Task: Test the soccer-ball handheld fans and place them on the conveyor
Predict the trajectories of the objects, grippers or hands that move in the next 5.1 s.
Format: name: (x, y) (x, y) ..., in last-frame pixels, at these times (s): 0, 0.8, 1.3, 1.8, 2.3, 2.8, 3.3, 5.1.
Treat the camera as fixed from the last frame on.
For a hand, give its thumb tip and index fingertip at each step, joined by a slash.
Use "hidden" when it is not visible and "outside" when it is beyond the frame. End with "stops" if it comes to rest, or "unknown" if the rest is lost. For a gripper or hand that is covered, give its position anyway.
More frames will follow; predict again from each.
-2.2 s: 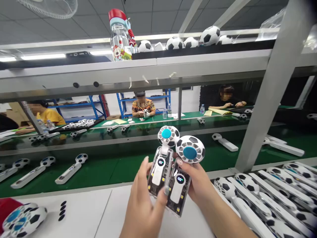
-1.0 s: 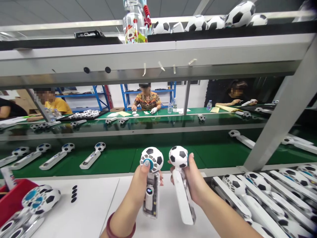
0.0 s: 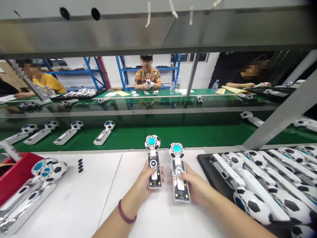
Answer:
soccer-ball handheld fan: (154, 162) (157, 163) (157, 163) (158, 164) (158, 165) (160, 165) (159, 165) (126, 123)
soccer-ball handheld fan: (179, 172) (180, 169) (180, 170) (180, 169) (179, 168) (179, 169) (180, 168) (217, 125)
left hand: (157, 167)/(156, 163) (162, 170)/(160, 163) (160, 169)/(161, 165) (160, 171)/(160, 165) (161, 172)/(161, 165) (163, 176)/(163, 165) (162, 176)/(163, 165) (135, 123)/(129, 116)
right hand: (176, 173)/(176, 164) (178, 180)/(174, 163) (178, 181)/(174, 165) (179, 179)/(175, 163) (180, 181)/(174, 164) (180, 182)/(175, 163) (181, 180)/(176, 163) (198, 125)/(198, 119)

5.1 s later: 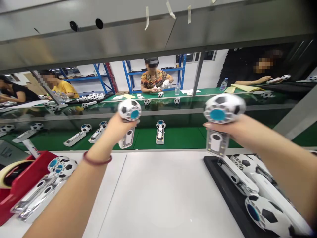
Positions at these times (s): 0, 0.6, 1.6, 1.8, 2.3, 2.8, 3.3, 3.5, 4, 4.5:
soccer-ball handheld fan: (128, 123) (146, 124) stops
soccer-ball handheld fan: (220, 124) (248, 128) stops
soccer-ball handheld fan: (109, 133) (109, 133) (147, 175) (146, 164) (157, 168) (158, 166) stops
soccer-ball handheld fan: (160, 132) (160, 132) (185, 156) (194, 164) (188, 161) stops
left hand: (138, 123)/(132, 116) (130, 129)/(128, 131) (145, 146)/(158, 156) (144, 156)/(146, 148) (160, 171)/(160, 168) (162, 174)/(161, 167) (162, 174)/(161, 167) (162, 174)/(161, 167) (162, 175)/(161, 168) (165, 179)/(161, 167)
right hand: (202, 124)/(202, 119) (167, 131)/(174, 122) (192, 130)/(174, 143) (202, 155)/(185, 155) (184, 162)/(183, 162) (182, 169)/(182, 163) (183, 169)/(181, 162) (182, 169)/(181, 163) (182, 169)/(181, 163) (183, 171)/(182, 160)

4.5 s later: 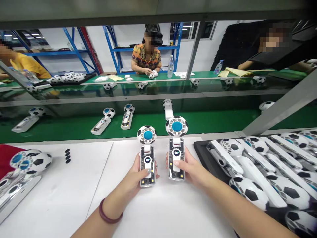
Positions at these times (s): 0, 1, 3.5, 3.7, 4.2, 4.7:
soccer-ball handheld fan: (147, 157) (147, 158) (106, 113) stops
soccer-ball handheld fan: (176, 149) (175, 150) (212, 109) stops
soccer-ball handheld fan: (103, 122) (103, 122) (148, 120) (150, 118) (137, 138) (145, 143)
soccer-ball handheld fan: (128, 116) (128, 116) hidden (180, 105) (189, 143) (191, 154)
left hand: (153, 169)/(149, 156) (152, 169)/(150, 156) (149, 120)/(150, 125) (155, 124)/(152, 122) (119, 120)/(144, 128) (132, 123)/(147, 130)

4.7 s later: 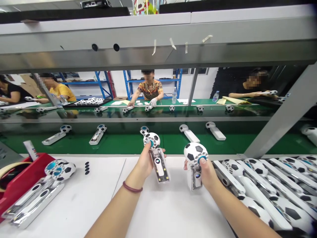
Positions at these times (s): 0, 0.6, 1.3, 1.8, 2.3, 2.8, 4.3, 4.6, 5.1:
soccer-ball handheld fan: (157, 157) (160, 159) (165, 170) (165, 170) (165, 170) (165, 169) (161, 165) (159, 163) (144, 146)
soccer-ball handheld fan: (195, 165) (179, 161) (181, 165) (181, 164) (181, 164) (183, 162) (183, 161) (185, 159) (189, 143)
left hand: (149, 140)/(159, 146) (163, 161)/(160, 156) (169, 178)/(167, 164) (169, 178)/(167, 165) (169, 178)/(168, 165) (168, 177)/(166, 165) (165, 175)/(163, 163) (163, 174)/(161, 161) unknown
right hand: (199, 157)/(189, 166) (176, 164)/(177, 160) (178, 172)/(175, 162) (177, 170)/(175, 161) (179, 171)/(176, 162) (180, 172)/(178, 163) (182, 174)/(178, 160) (182, 174)/(180, 161) unknown

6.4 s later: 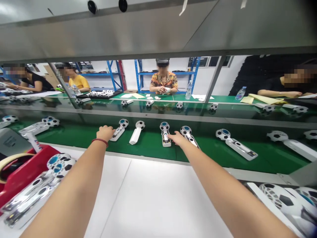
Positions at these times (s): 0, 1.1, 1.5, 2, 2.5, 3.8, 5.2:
soccer-ball handheld fan: (119, 130) (136, 126) (154, 165) (165, 162) (162, 170) (163, 172) (165, 173)
soccer-ball handheld fan: (165, 134) (192, 153) (209, 187) (191, 169) (186, 170) stops
left hand: (118, 130)/(114, 129) (149, 137)/(143, 128) (144, 133)/(163, 148) (168, 163)/(162, 153) (167, 181)/(165, 168) (169, 181)/(165, 167) (171, 186)/(166, 167)
right hand: (168, 134)/(172, 132) (193, 172)/(186, 153) (219, 155)/(200, 159) (183, 175)/(185, 162) (182, 181)/(182, 163) (180, 178)/(180, 163) (181, 180)/(182, 163)

